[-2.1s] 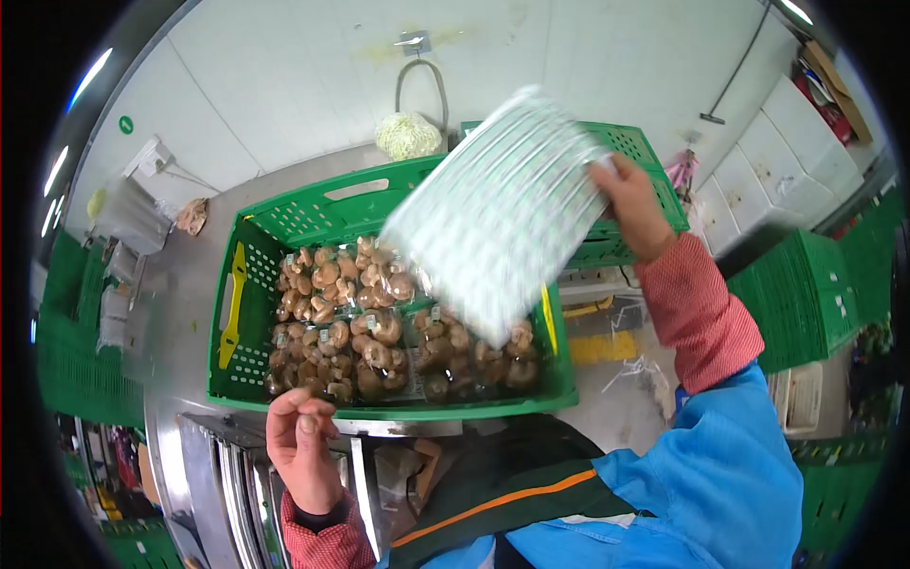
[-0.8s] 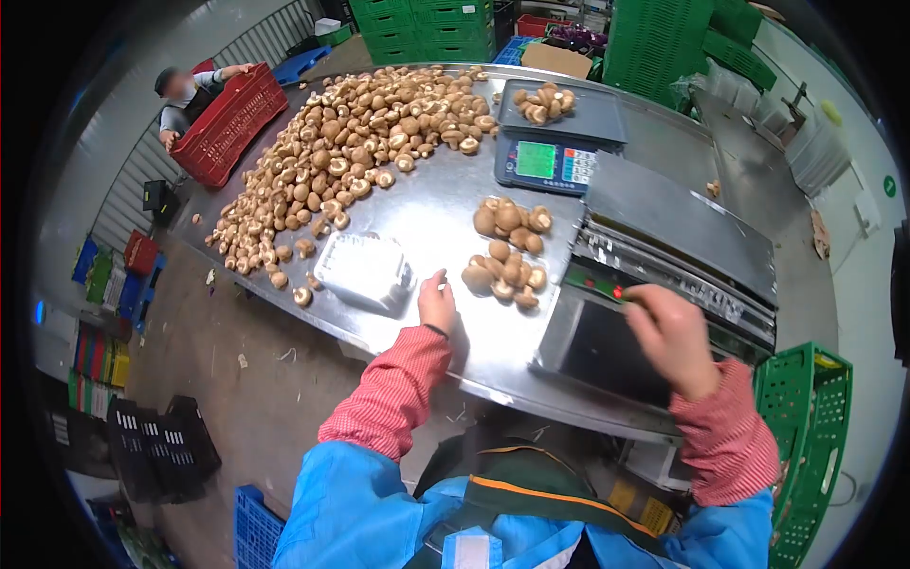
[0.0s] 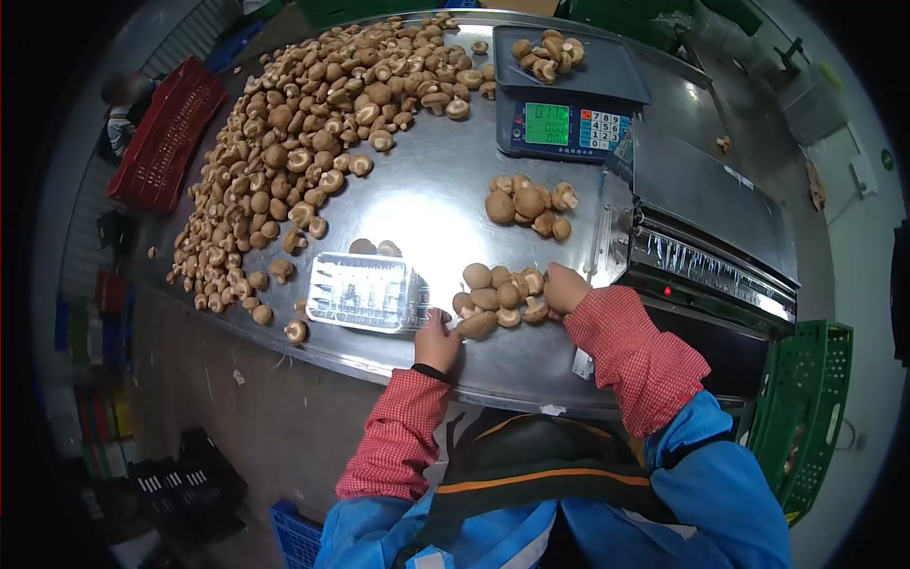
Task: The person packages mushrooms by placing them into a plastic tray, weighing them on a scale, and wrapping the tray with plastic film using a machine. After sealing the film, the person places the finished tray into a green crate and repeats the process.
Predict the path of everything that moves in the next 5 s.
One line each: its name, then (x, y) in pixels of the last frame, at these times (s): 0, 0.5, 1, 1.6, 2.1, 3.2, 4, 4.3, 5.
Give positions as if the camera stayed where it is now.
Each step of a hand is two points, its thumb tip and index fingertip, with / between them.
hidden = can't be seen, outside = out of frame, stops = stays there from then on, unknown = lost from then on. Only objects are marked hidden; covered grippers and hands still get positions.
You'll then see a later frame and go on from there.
clear tray of mushrooms: (499, 297) (586, 263) (712, 200) (731, 206) (731, 206) (710, 351) (678, 416) (657, 421) (716, 455)
sheet of plastic film: hidden hidden (703, 268) (707, 273) (736, 165) (681, 345) (654, 420) (638, 424) (682, 457)
left hand: (457, 327)/(445, 320) (534, 302)/(518, 287) (673, 196)/(663, 188) (674, 246)/(693, 243) (720, 94)/(719, 96) (677, 313)/(672, 312) (597, 397)/(594, 412) (641, 414)/(645, 411) (733, 464)/(744, 460)
right hand: (548, 286)/(549, 286) (659, 255)/(654, 253) (749, 224)/(749, 222) (781, 295)/(778, 288) (809, 173)/(806, 174) (751, 342)/(743, 339) (748, 399)/(741, 412) (686, 411)/(674, 414) (748, 433)/(741, 426)

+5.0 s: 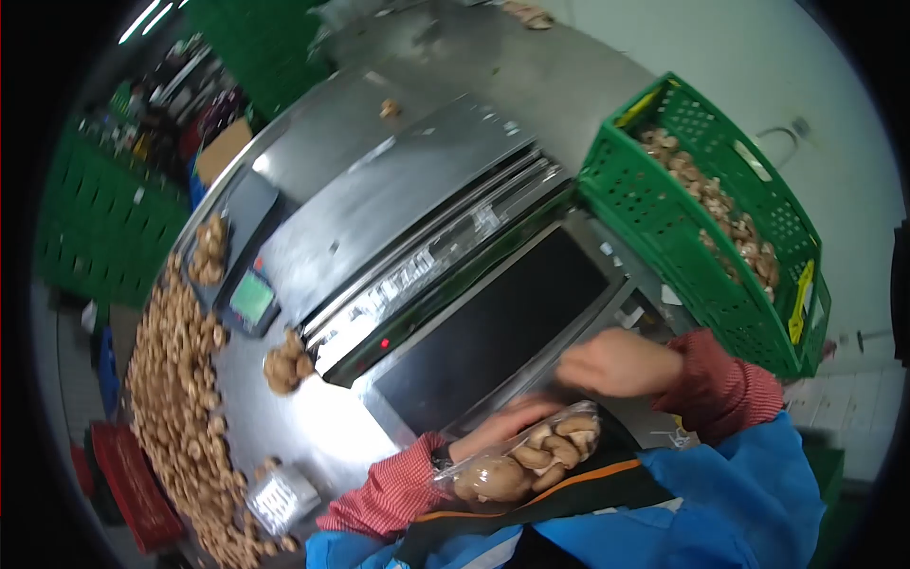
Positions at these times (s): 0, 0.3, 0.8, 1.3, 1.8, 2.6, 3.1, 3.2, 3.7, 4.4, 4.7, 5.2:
clear tray of mushrooms: (526, 455) (577, 379) (655, 148) hidden hidden hidden hidden hidden hidden hidden hidden hidden
clear tray of mushrooms: (287, 363) (287, 363) (287, 363) (287, 363) (290, 386) (258, 303) (348, 221) (348, 221) (348, 221) (353, 227) (359, 239) (459, 364)
sheet of plastic film: (526, 455) (559, 388) (653, 151) hidden hidden hidden hidden hidden hidden hidden hidden hidden
sheet of plastic film: hidden hidden hidden hidden hidden hidden (396, 280) (396, 280) (365, 269) (360, 226) (368, 243) (460, 362)
left hand: (558, 449)/(583, 422) (605, 362)/(616, 349) (580, 309)/(582, 297) (268, 412)/(262, 409) (293, 420)/(290, 419) (252, 360)/(243, 358) (314, 289)/(303, 274) (302, 330)/(296, 300) (275, 326)/(277, 332) (296, 233)/(303, 246) (292, 249)/(316, 255) (396, 380)/(403, 400)
right hand: (567, 387)/(568, 373) (618, 369)/(600, 328) (674, 132)/(680, 136) (481, 114)/(482, 107) (281, 357)/(286, 350) (287, 255)/(290, 249) (424, 176)/(417, 164) (461, 174)/(437, 158) (468, 179)/(476, 177) (373, 167)/(387, 173) (389, 166)/(391, 180) (495, 303)/(498, 300)

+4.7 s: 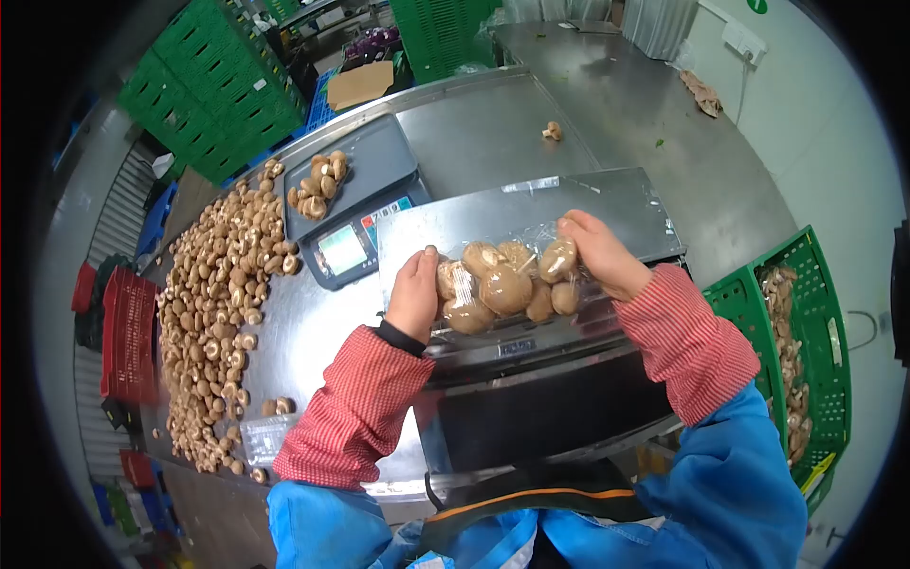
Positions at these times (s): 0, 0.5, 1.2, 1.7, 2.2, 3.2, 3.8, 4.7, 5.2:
clear tray of mushrooms: (506, 283) (530, 427) (522, 460) (530, 486) outside (788, 336) hidden hidden hidden
clear tray of mushrooms: (317, 185) (317, 185) (317, 185) (317, 185) (317, 185) (317, 185) (317, 185) (320, 185) (399, 188)
sheet of plastic film: (506, 283) (529, 423) (531, 455) (530, 485) outside (788, 336) hidden hidden hidden
left hand: (427, 250)/(445, 264) (464, 413)/(460, 430) (420, 455)/(422, 469) (494, 484)/(500, 477) (547, 548)/(568, 532) (601, 477)/(602, 475) (340, 321)/(351, 320) (301, 216)/(297, 221) (359, 218)/(354, 218)
right hand: (562, 221)/(556, 233) (586, 387)/(589, 385) (643, 392)/(640, 412) (576, 457)/(574, 466) outside (812, 328)/(801, 334) (765, 209)/(767, 202) (353, 163)/(356, 161) (458, 167)/(462, 168)

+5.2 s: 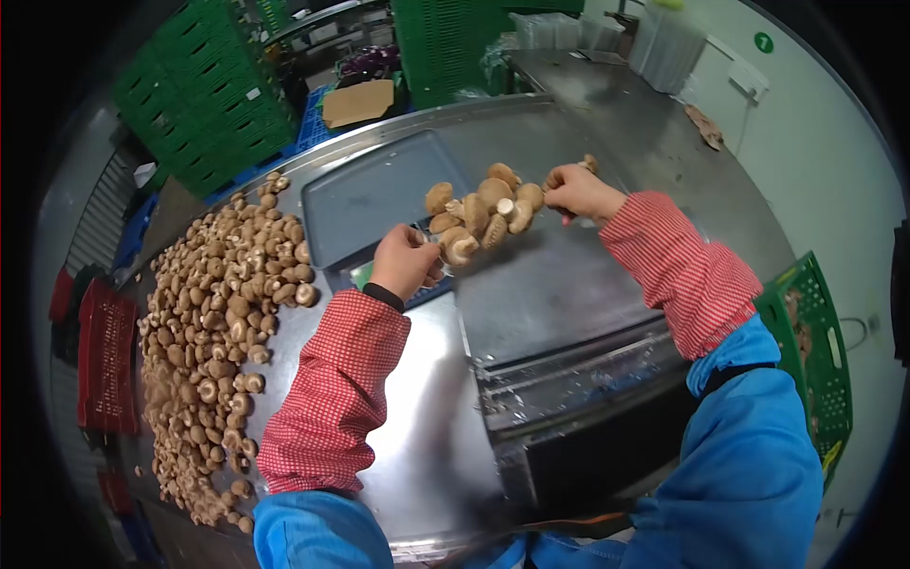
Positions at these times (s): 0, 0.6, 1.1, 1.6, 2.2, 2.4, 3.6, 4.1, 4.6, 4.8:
clear tray of mushrooms: (483, 215) (581, 285) (581, 285) (581, 285) (595, 300) (640, 412) hidden hidden hidden (617, 497)
sheet of plastic film: hidden (613, 373) (613, 373) (566, 260) (595, 300) (639, 408) hidden hidden hidden (595, 504)
left hand: (435, 247)/(426, 246) (514, 324)/(505, 305) (531, 401)/(540, 394) (507, 232)/(507, 228) (529, 286)/(532, 299) (577, 412)/(580, 426) unknown
right hand: (546, 199)/(546, 200) (677, 297)/(674, 283) (694, 347)/(697, 345) (624, 202)/(625, 202) (654, 259)/(636, 269) (701, 353)/(686, 360) unknown

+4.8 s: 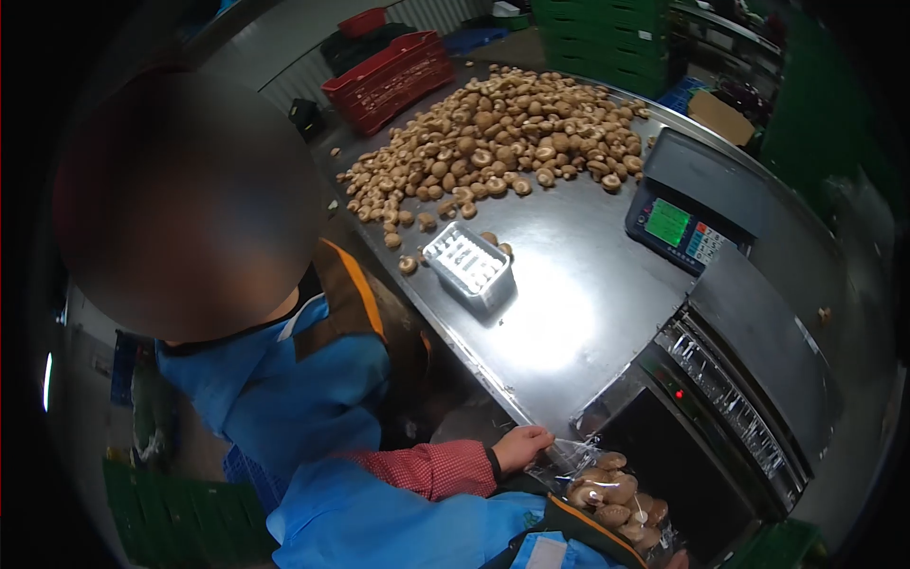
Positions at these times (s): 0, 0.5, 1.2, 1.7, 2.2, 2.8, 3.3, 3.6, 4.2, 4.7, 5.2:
clear tray of mushrooms: (619, 502) (610, 502) outside outside outside hidden hidden hidden hidden hidden hidden
stack of clear plastic trays: (468, 266) (468, 266) (468, 266) (468, 266) (468, 266) (468, 266) (474, 268) (486, 278) (486, 282) (471, 278) (479, 285)
clear plastic tray: hidden hidden hidden hidden hidden hidden hidden hidden hidden (470, 199) (565, 189)
sheet of plastic film: (604, 488) (612, 502) outside outside outside hidden hidden hidden hidden hidden hidden
left hand: (554, 435)/(547, 452) (591, 487)/(597, 482) outside outside outside (692, 552)/(692, 556) (451, 228)/(444, 212) (446, 243)/(446, 234) (425, 258)/(424, 230) (445, 194)/(456, 199) (435, 209)/(432, 178)
right hand: (682, 550)/(676, 552) (638, 537)/(631, 539) (604, 535)/(601, 534) outside unknown

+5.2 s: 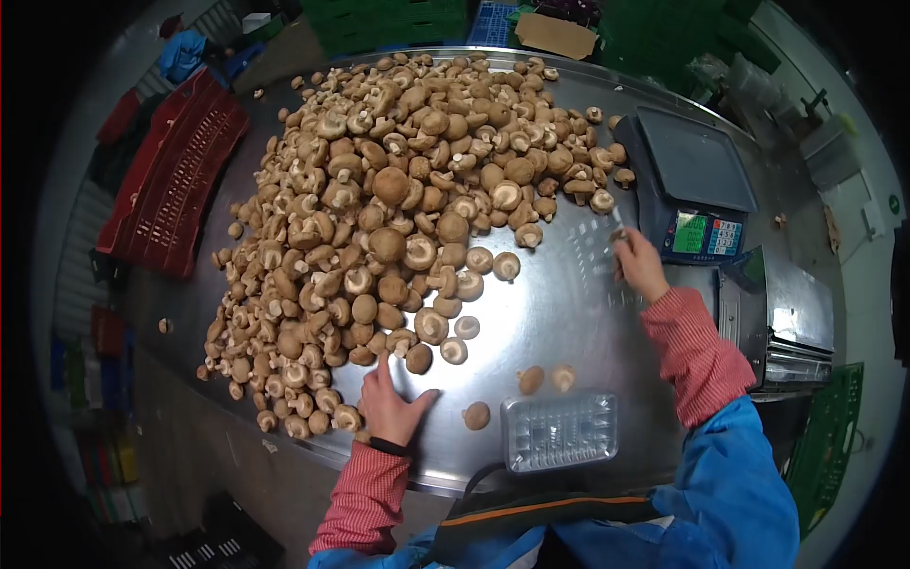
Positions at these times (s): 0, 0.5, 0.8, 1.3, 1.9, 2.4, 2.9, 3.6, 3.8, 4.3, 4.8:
clear plastic tray: (594, 256) (507, 280) (517, 283) (613, 268) (699, 162) (693, 158) (693, 158) (696, 159) (685, 158) (703, 162) (695, 167)
handful of brown mushrooms: (458, 306) (494, 264) (517, 270) (614, 261) (700, 162) (693, 158) (693, 158) (696, 159) (683, 157) (703, 162) (695, 167)
left hand: (432, 389)/(388, 346) (509, 303)/(457, 253) (530, 286)/(481, 258) (611, 248)/(588, 225) (692, 146)/(679, 124) (701, 137)/(684, 114) (653, 206)/(649, 185) (706, 182)/(697, 136) (698, 171)/(685, 130) (688, 174)/(681, 157) (676, 178)/(659, 173)
right hand: (610, 248)/(606, 242) (527, 248)/(518, 249) (547, 255)/(529, 259) (658, 243)/(626, 242) (730, 155)/(715, 174) (750, 181)/(740, 192) (732, 147)/(733, 145) (702, 132)/(709, 128) (675, 130)/(685, 121) (733, 154)/(725, 142) (726, 184)/(725, 184)

